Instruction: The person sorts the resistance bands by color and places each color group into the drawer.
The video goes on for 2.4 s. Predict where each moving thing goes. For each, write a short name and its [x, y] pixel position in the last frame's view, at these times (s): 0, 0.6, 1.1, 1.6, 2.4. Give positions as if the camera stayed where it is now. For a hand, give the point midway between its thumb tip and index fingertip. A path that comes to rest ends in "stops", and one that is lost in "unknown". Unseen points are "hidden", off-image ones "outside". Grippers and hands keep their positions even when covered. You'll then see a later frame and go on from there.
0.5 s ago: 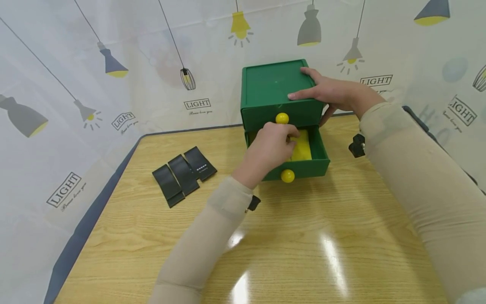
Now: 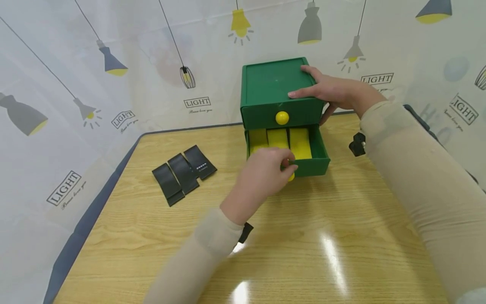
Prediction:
green drawer with yellow knob: [299, 165] [291, 163] [289, 145] [287, 136] [283, 134]
left hand: [294, 165] [290, 171] [288, 155] [285, 141] [280, 147]

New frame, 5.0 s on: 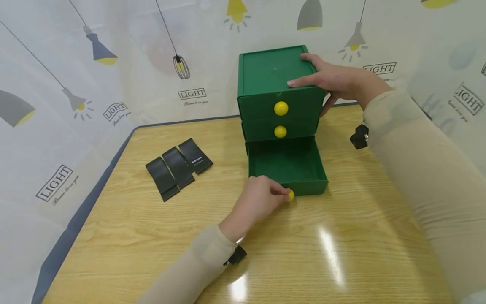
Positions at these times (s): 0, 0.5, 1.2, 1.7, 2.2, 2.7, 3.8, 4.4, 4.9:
black resistance band: [162, 179] [162, 179] [162, 179] [162, 179] [164, 180] [164, 179] [154, 166] [175, 146] [229, 165]
left hand: [289, 193] [289, 196] [166, 139] [157, 160] [160, 164] [159, 161] [144, 149] [162, 126] [217, 141]

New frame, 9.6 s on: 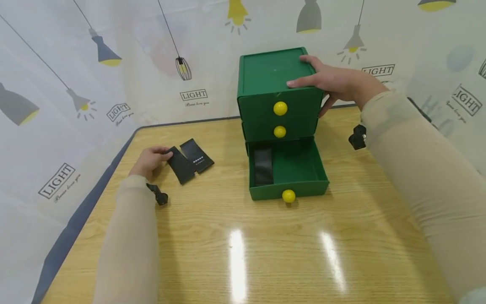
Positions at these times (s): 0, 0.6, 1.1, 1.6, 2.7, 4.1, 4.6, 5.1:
black resistance band: [180, 165] [179, 162] [177, 158] [181, 136] [248, 136] [282, 167] stops
left hand: [176, 151] [173, 150] [169, 144] [177, 122] [248, 117] [280, 145] stops

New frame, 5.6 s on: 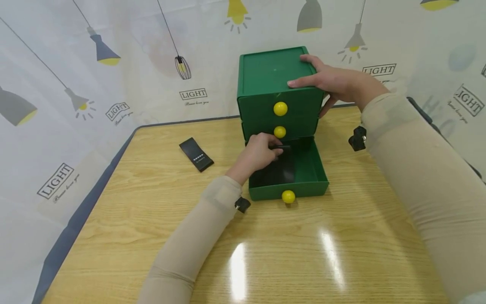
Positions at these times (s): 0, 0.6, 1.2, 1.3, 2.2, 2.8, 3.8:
left hand: [280, 149] [277, 148] [258, 143] [250, 140] [190, 131] [191, 141] [191, 144]

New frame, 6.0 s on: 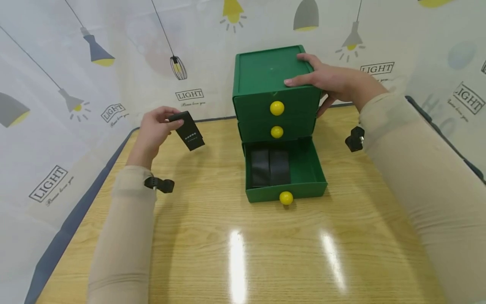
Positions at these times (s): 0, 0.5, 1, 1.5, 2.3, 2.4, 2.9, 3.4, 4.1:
black resistance band with white print: [188, 131] [201, 126] [225, 128] [254, 136] [291, 139] [296, 143] [309, 169] [303, 164] [303, 164]
left hand: [187, 118] [199, 112] [222, 111] [251, 116] [289, 126] [293, 129] [301, 145] [296, 147] [298, 148]

